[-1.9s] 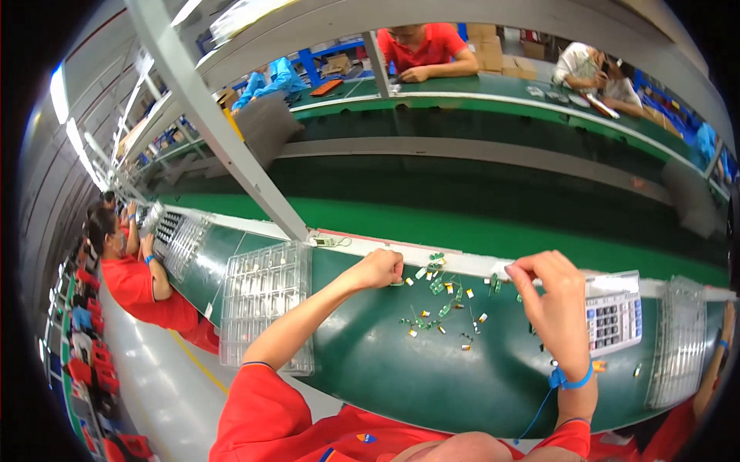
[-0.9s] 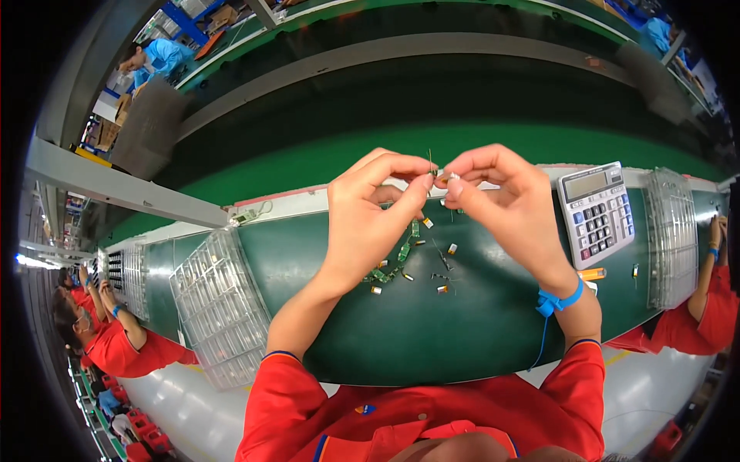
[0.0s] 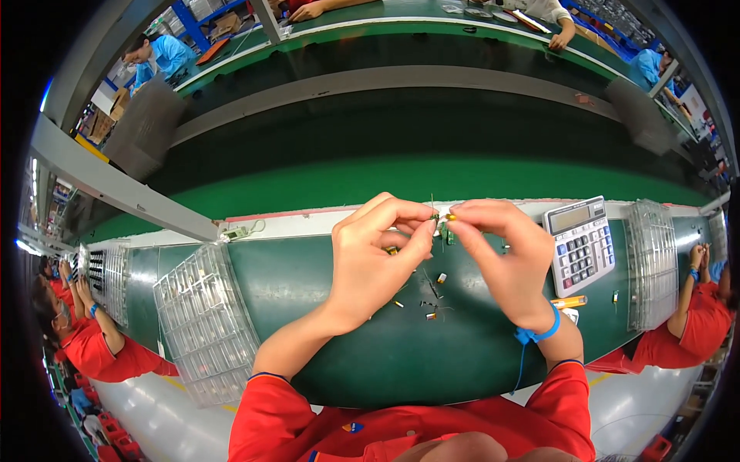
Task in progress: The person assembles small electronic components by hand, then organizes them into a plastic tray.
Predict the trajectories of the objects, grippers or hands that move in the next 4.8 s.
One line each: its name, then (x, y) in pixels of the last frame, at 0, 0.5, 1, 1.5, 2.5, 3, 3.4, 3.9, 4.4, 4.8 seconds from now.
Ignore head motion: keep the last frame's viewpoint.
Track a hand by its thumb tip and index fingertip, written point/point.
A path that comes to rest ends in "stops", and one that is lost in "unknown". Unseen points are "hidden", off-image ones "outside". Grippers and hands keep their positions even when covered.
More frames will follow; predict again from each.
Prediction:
small green circuit board with battery and wires: (442, 217) (435, 238) (435, 241) (441, 247) (443, 248) (445, 251) (442, 255) (437, 265) (437, 268) (439, 277)
left hand: (426, 224)/(429, 214) (422, 232)/(426, 221) (420, 239)/(422, 229) (426, 251)/(431, 240) (425, 247)/(426, 226) (429, 259)/(431, 239) (426, 260)/(422, 247) (421, 263)/(417, 250) (421, 269)/(417, 253) (433, 281)/(435, 274)
right hand: (457, 230)/(457, 217) (461, 256)/(450, 239) (461, 253)/(460, 241) (452, 258)/(464, 249) (442, 259)/(462, 239) (449, 264)/(463, 246) (444, 269)/(456, 249) (436, 276)/(451, 257) (440, 278)/(452, 260) (442, 289)/(454, 272)

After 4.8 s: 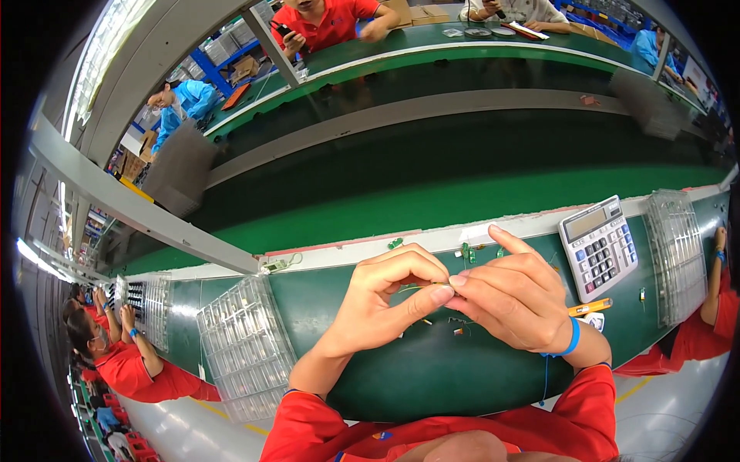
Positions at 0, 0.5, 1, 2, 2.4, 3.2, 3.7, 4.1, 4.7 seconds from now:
small green circuit board with battery and wires: (450, 288) (447, 275) (452, 276) (450, 281) (444, 285) (421, 276) (435, 284) (431, 279) (429, 278)
left hand: (446, 292)/(447, 286) (442, 278)/(447, 277) (444, 279)/(445, 279) (440, 289)/(439, 278) (434, 293)/(431, 284) (413, 283)/(412, 279) (427, 281)/(418, 278) (418, 276)/(413, 272) (445, 298)/(448, 257)
right hand: (456, 298)/(459, 281) (451, 292)/(458, 267) (454, 289)/(459, 266) (461, 290)/(462, 275) (453, 293)/(458, 284) (432, 299)/(433, 291) (443, 286)/(448, 281) (442, 286)/(448, 280) (449, 288)/(442, 279)

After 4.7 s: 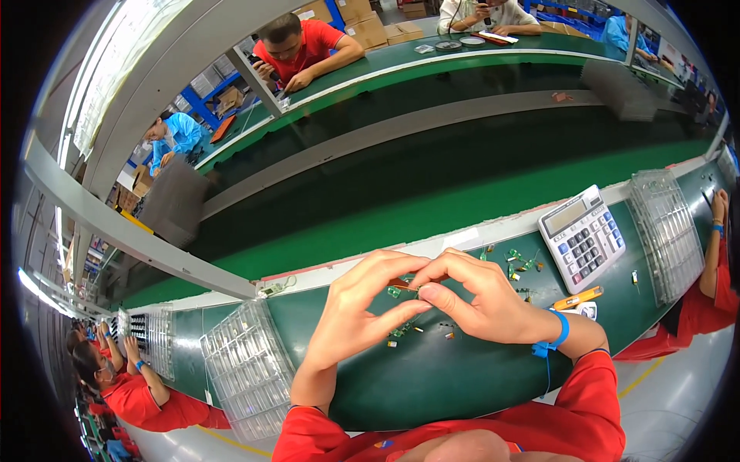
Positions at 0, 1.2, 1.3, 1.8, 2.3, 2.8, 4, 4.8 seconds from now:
small green circuit board with battery and wires: (407, 285) (439, 331) (436, 322) (425, 289) (431, 283) (434, 291) (438, 295) (443, 285)
left hand: (426, 303)/(422, 264) (440, 341)/(437, 323) (440, 344)/(436, 326) (417, 298)/(408, 282) (420, 288)/(421, 281) (424, 291)/(426, 295) (427, 305)/(426, 297) (425, 293)/(420, 288)
right hand: (427, 292)/(420, 285) (439, 347)/(447, 324) (440, 350)/(448, 326) (429, 316)/(443, 294) (433, 297)/(443, 278) (438, 301)/(440, 281) (434, 312)/(453, 303) (440, 300)/(463, 290)

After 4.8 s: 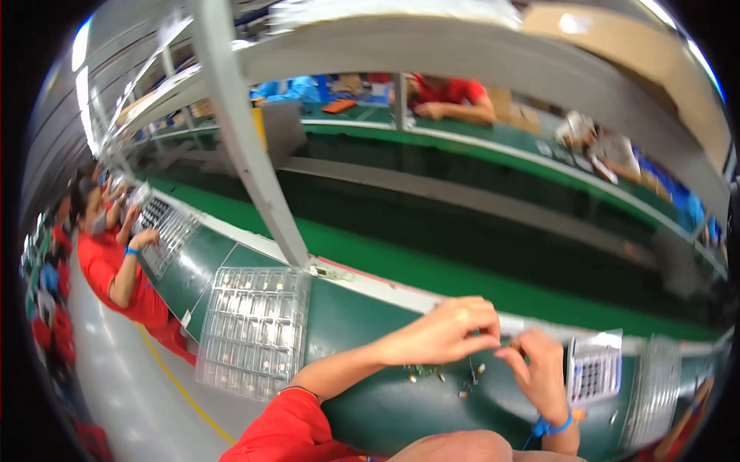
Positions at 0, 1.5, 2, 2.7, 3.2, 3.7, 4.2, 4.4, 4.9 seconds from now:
small green circuit board with battery and wires: (506, 343) (509, 343) (529, 349) hidden hidden hidden hidden hidden hidden
small green circuit board with battery and wires: (445, 301) (445, 301) (445, 301) (445, 301) (445, 301) (446, 305) (505, 278) (502, 270) (495, 275)
left hand: (494, 343)/(491, 337) (504, 351)/(499, 344) (517, 345)/(512, 341) (265, 282)/(259, 279) (302, 284)/(292, 278) (439, 297)/(436, 292) (491, 277)/(495, 270) stops
right hand: (495, 354)/(514, 355) (497, 356)/(517, 335) (515, 350)/(525, 339) (543, 327)/(547, 300) (544, 330)/(543, 309) (541, 339)/(547, 326) (514, 307)/(528, 282) (507, 285)/(512, 274) (502, 278)/(500, 273)

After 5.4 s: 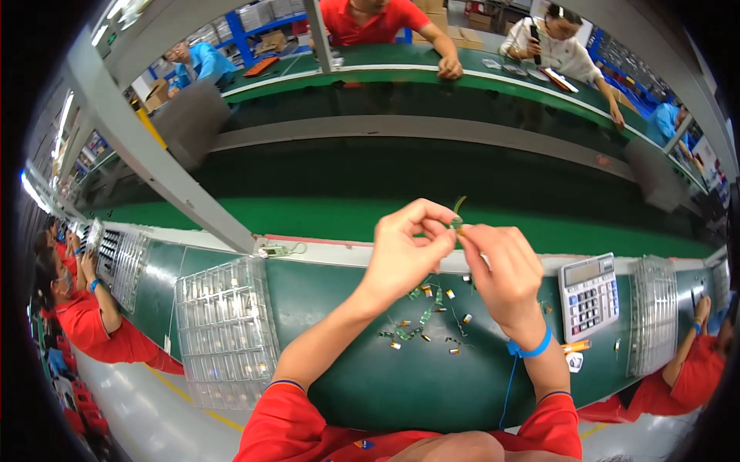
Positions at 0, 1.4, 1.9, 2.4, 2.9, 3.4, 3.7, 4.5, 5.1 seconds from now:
small green circuit board with battery and wires: (458, 225) (456, 247) (458, 252) (471, 252) (467, 245) hidden hidden hidden (444, 210)
left hand: (452, 234)/(452, 222) (448, 239)/(449, 236) (450, 243)/(449, 237) (464, 247)/(463, 240) (452, 241)/(460, 233) (482, 254)/(471, 242) (477, 239)/(468, 236) (433, 207)/(427, 201) (426, 227)/(419, 219)
right hand: (471, 242)/(474, 229) (476, 267)/(467, 249) (477, 266)/(473, 253) (481, 260)/(486, 254) (474, 256)/(479, 250) (496, 248)/(497, 249) (494, 238)/(497, 230) (449, 219)/(451, 199) (440, 233)/(448, 211)

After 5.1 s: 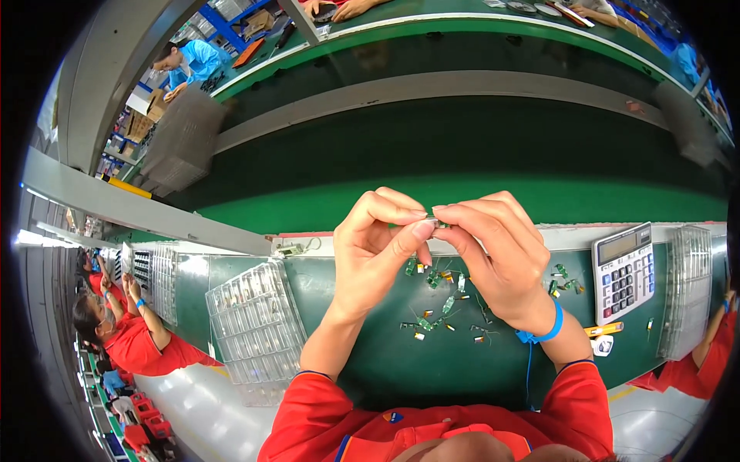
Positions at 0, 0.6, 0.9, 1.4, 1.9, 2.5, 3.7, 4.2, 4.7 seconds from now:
small green circuit board with battery and wires: (436, 223) (435, 229) (439, 234) (445, 240) (438, 257) (436, 250) (446, 238) (437, 239) (441, 232)
left hand: (426, 229)/(416, 222) (422, 232)/(404, 221) (427, 240)/(405, 222) (430, 244)/(431, 236) (435, 261)/(428, 259) (428, 253)/(426, 246) (432, 243)/(432, 233) (424, 241)/(417, 234) (394, 236)/(390, 223)
right hand: (444, 230)/(447, 211) (441, 237)/(441, 215) (443, 241)/(444, 221) (446, 251)/(445, 224) (444, 268)/(445, 250) (442, 264)/(443, 239) (447, 247)/(445, 231) (441, 244)/(438, 237) (442, 240)/(439, 231)

